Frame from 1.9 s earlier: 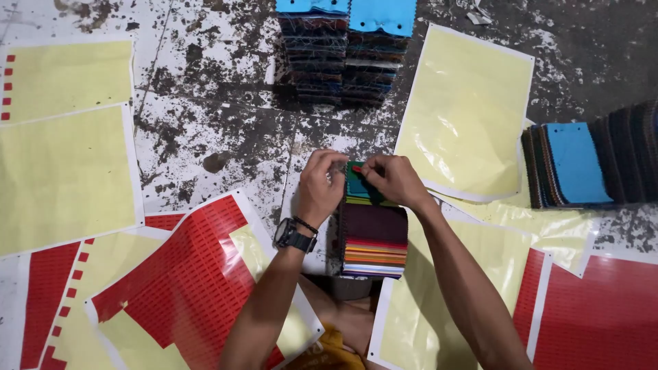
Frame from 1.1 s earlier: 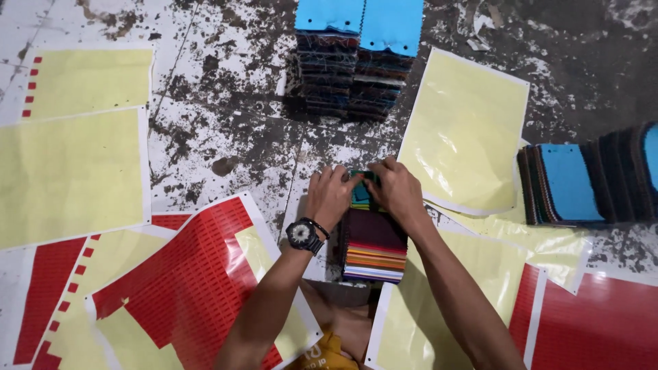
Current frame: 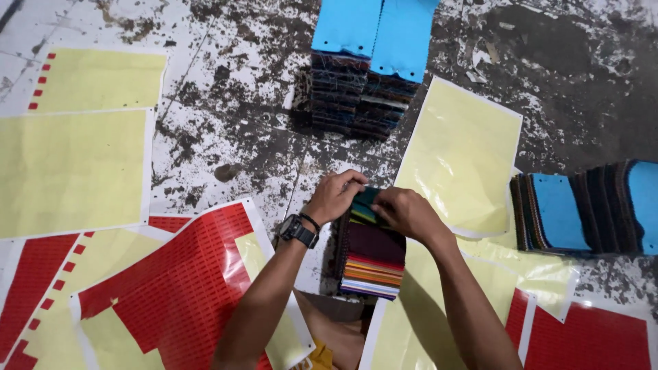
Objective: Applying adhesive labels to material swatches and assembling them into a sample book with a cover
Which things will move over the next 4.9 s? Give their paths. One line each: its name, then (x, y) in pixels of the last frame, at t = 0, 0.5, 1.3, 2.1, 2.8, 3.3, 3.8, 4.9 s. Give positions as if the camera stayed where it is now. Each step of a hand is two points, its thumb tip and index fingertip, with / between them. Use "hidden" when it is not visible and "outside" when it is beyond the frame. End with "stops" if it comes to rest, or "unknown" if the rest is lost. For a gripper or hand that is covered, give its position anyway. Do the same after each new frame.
red adhesive label sheet: (195, 293) (195, 293) (195, 293) (221, 306) (224, 310) (228, 302) (230, 308) (232, 306)
left hand: (354, 184)/(365, 184) (353, 205)/(363, 207) (270, 232)/(270, 227) (275, 302)/(268, 271) (282, 302)/(282, 291) (293, 293)/(286, 283) (285, 293)/(280, 285) (293, 288)/(262, 265)
right hand: (379, 209)/(380, 208) (371, 216)/(381, 225) (307, 285)/(312, 258) (296, 286)/(304, 272) (291, 295)/(303, 281) (304, 291)/(301, 296) (293, 285)/(302, 277) (301, 291)/(296, 282)

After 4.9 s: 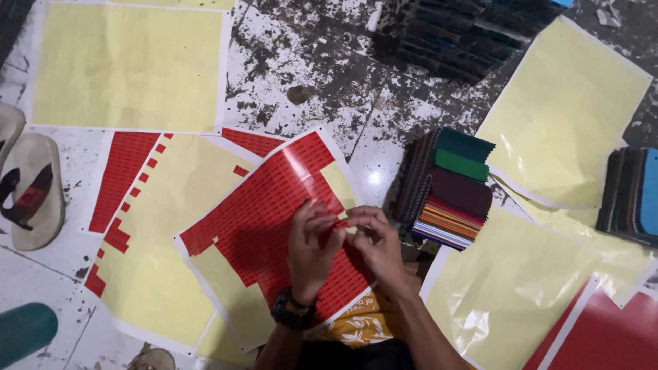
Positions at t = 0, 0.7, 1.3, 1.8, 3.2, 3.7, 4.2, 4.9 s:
small red label: hidden hidden hidden hidden (439, 224) (478, 155) (441, 131) hidden
left hand: (344, 230)/(313, 201) (338, 225)/(305, 194) (327, 212)/(301, 191) (288, 211)/(283, 188) (426, 216)/(442, 224) (438, 171)/(438, 158) (418, 139)/(427, 138) (421, 139)/(431, 134)
right hand: (350, 233)/(346, 223) (341, 219)/(345, 215) (339, 211)/(346, 205) (305, 252)/(314, 242) (452, 235)/(450, 226) (486, 165)/(483, 161) (452, 137)/(446, 137) (447, 140)/(447, 131)

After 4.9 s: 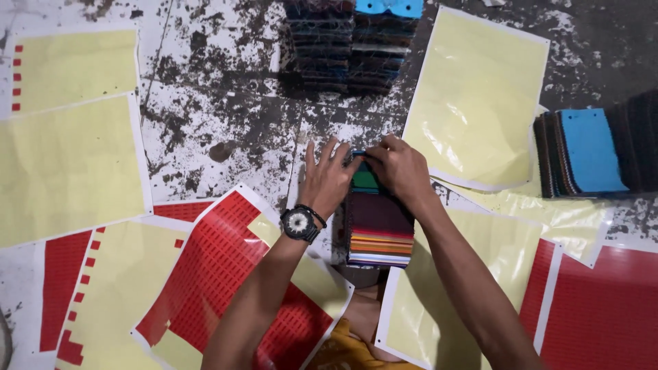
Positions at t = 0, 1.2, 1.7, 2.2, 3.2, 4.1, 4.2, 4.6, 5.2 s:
left hand: (346, 168)/(355, 161) (343, 173)/(355, 149) (341, 168)/(356, 161) (351, 167)/(357, 166) (343, 169)/(354, 150) (333, 171)/(345, 163) (341, 167)/(353, 163) stops
right hand: (372, 162)/(370, 154) (370, 175)/(368, 170) (371, 165)/(371, 165) (376, 168)/(375, 159) (373, 180)/(372, 176) (371, 164)/(373, 167) (369, 165)/(371, 167) (371, 167)/(370, 159) (372, 163)/(376, 163)

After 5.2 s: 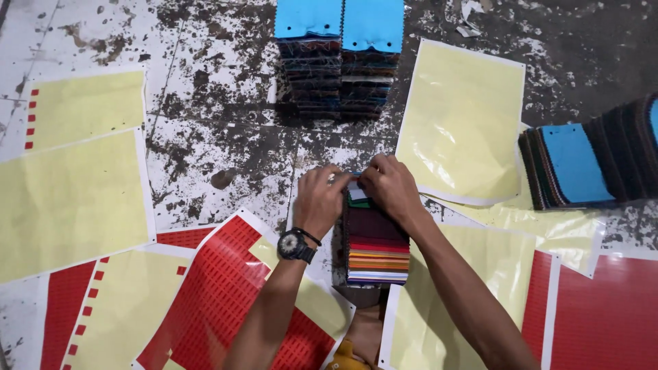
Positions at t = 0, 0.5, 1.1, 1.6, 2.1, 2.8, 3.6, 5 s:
small red label: hidden hidden hidden hidden (342, 191) (357, 180) (360, 177) hidden
left hand: (334, 185)/(347, 176) (334, 185)/(340, 164) (334, 184)/(346, 179) (343, 182)/(354, 179) (347, 167)/(357, 157) (336, 179)/(343, 173) (341, 184)/(353, 181) (334, 179)/(335, 164)
right hand: (364, 179)/(368, 178) (358, 195)/(355, 192) (359, 179)/(361, 181) (372, 181)/(371, 176) (369, 201)/(364, 192) (366, 188)/(365, 187) (372, 181)/(370, 176) (364, 182)/(364, 182)

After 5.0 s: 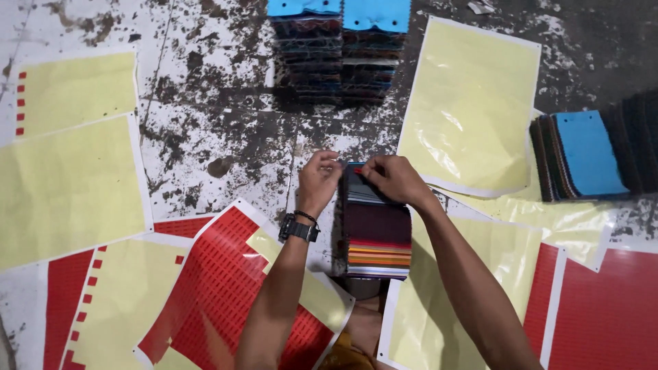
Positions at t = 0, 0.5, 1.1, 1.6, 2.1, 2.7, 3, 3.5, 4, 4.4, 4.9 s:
multicolored fabric swatch stack: (376, 221) (378, 221) (378, 221) (379, 227) (375, 226) (372, 223) (375, 219) (375, 218) (390, 213) stops
left hand: (336, 172)/(337, 157) (360, 173)/(347, 158) (345, 161)/(345, 149) (356, 172)/(364, 170) (356, 196)/(363, 189) (350, 200)/(357, 199) (352, 189)/(363, 193) (322, 180)/(338, 182) (239, 259)/(245, 247) (272, 265)/(251, 242) (282, 268)/(276, 253)
right hand: (366, 176)/(366, 176) (364, 173)/(367, 173) (378, 178)/(381, 173) (379, 207)/(374, 176) (371, 212)/(372, 206) (369, 201)/(384, 211) (370, 195)/(389, 215) (373, 192)/(389, 208) (312, 252)/(295, 240) (279, 251)/(286, 242) (283, 249)/(284, 252)

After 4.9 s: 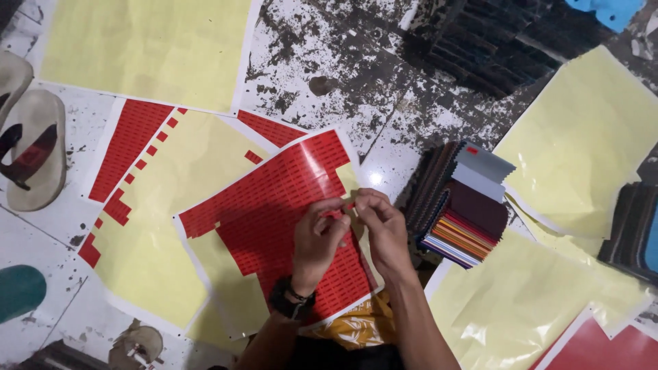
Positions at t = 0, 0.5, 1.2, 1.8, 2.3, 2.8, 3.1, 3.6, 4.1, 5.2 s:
red adhesive label sheet: (281, 233) (291, 238) (291, 234) (294, 240) (294, 240) (293, 237) (297, 242) (299, 240) (302, 240) (302, 235)
left hand: (347, 221)/(341, 203) (321, 202)/(325, 195) (337, 212)/(319, 186) (321, 204)/(303, 187) (321, 206)/(305, 188) (332, 202)/(305, 177) (323, 201)/(293, 179) (322, 201)/(293, 176) (328, 190)/(293, 164) (327, 190)/(303, 167)
right hand: (358, 203)/(355, 206) (341, 202)/(348, 194) (351, 199)/(348, 203) (337, 199)/(347, 192) (337, 199)/(344, 195) (351, 193)/(348, 191) (336, 195)/(344, 190) (345, 188)/(345, 188) (334, 188)/(344, 183) (338, 184)/(343, 183)

